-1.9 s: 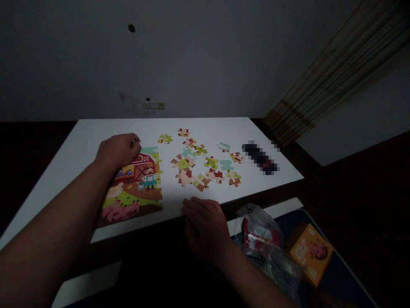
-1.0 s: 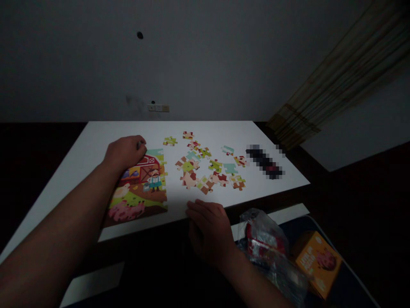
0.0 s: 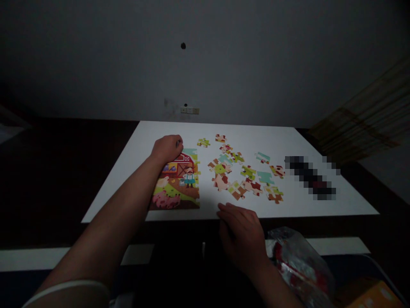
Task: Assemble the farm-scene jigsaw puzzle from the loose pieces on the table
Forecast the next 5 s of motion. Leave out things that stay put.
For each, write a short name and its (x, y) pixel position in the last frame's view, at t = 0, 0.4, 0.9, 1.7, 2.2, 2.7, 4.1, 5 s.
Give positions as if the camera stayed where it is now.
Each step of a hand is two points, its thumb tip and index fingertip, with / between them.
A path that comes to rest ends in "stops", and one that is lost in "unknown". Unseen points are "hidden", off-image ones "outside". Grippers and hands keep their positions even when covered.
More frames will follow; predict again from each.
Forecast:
green and pink puzzle piece: (222, 169) (222, 169) (222, 169) (222, 169) (222, 169) (220, 170) (201, 187) (204, 182)
right hand: (227, 224)/(217, 215) (226, 224)/(218, 215) (232, 234)/(217, 217) (231, 230)/(217, 217) (243, 198)/(231, 187) (232, 174)/(218, 164) (205, 186)/(204, 185) (246, 218)/(240, 209)

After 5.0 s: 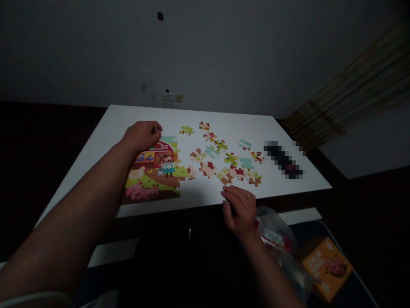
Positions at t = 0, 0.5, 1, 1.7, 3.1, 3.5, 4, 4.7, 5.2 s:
left hand: (160, 135)/(161, 130) (161, 133)/(161, 130) (162, 133)/(162, 131) (162, 131)/(160, 131) (162, 130)/(158, 129) (161, 130)/(158, 130) (162, 132)/(160, 130) (161, 132)/(160, 130) (163, 131)/(160, 121)

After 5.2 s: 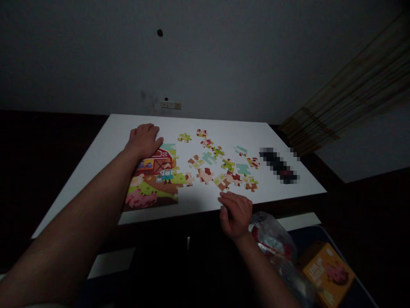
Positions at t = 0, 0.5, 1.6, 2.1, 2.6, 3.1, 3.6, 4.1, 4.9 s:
lime green puzzle piece: (184, 138) (184, 138) (184, 138) (184, 138) (183, 145) (182, 160) (185, 157) (178, 157) (182, 157)
right hand: (224, 208)/(219, 201) (222, 206)/(216, 201) (216, 183)/(209, 175) (200, 149)/(194, 145) (181, 147)/(179, 136) (179, 160)/(176, 150) (183, 155)/(181, 147) (180, 155)/(180, 152) (225, 148)/(220, 148)

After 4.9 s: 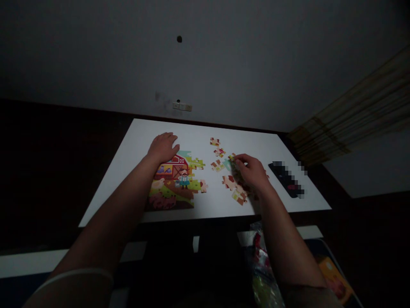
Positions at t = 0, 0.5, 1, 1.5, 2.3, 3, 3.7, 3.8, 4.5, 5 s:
green, pink and red puzzle piece: (219, 152) (219, 152) (219, 152) (219, 152) (219, 152) (209, 163) (199, 175) (198, 175) (192, 175) (188, 176)
right hand: (239, 161)/(233, 159) (233, 188)/(228, 183) (229, 173)/(219, 163) (222, 171)/(214, 158) (229, 157)/(225, 152) (212, 162)/(212, 161) (205, 170)/(205, 168) (204, 171)/(204, 169) (200, 171)/(199, 169) (200, 176)/(196, 175)

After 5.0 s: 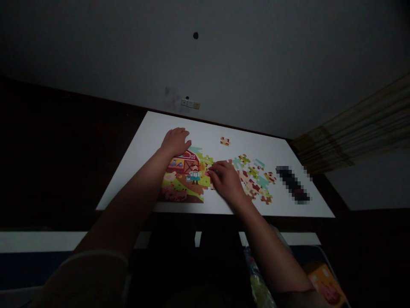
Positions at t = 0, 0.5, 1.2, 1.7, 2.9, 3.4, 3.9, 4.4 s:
green, pink and red puzzle piece: (208, 170) (196, 169) stops
pink, red and yellow puzzle piece: (225, 141) (225, 141) (222, 143) hidden (208, 168) (206, 168) (211, 175) (211, 180)
left hand: (191, 141)/(189, 134) (191, 141)/(190, 133) (184, 141)/(183, 133) (176, 143)/(176, 137) stops
right hand: (213, 172)/(208, 171) (237, 152)/(232, 146) (224, 149)/(221, 142) unknown

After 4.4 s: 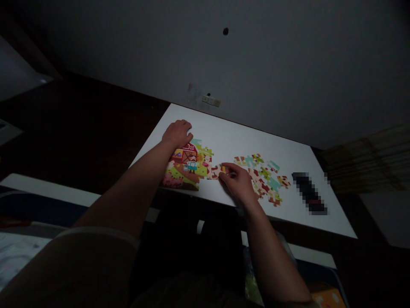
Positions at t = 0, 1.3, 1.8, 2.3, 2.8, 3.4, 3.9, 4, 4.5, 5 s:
pink, red and yellow puzzle piece: (219, 171) (218, 174) (218, 174) (218, 174) (217, 174) (231, 180) (232, 181) (232, 181) (232, 181) hidden
dark red and pink puzzle piece: hidden hidden hidden hidden hidden hidden hidden hidden (268, 182) (224, 169)
left hand: (191, 134)/(192, 128) (192, 134)/(193, 128) (192, 134)/(192, 128) (200, 131)/(199, 130) (213, 197)/(214, 178) (214, 197)/(215, 178) (215, 195)/(215, 177) (215, 196)/(215, 177) (214, 197)/(217, 179) (209, 200)/(211, 181)

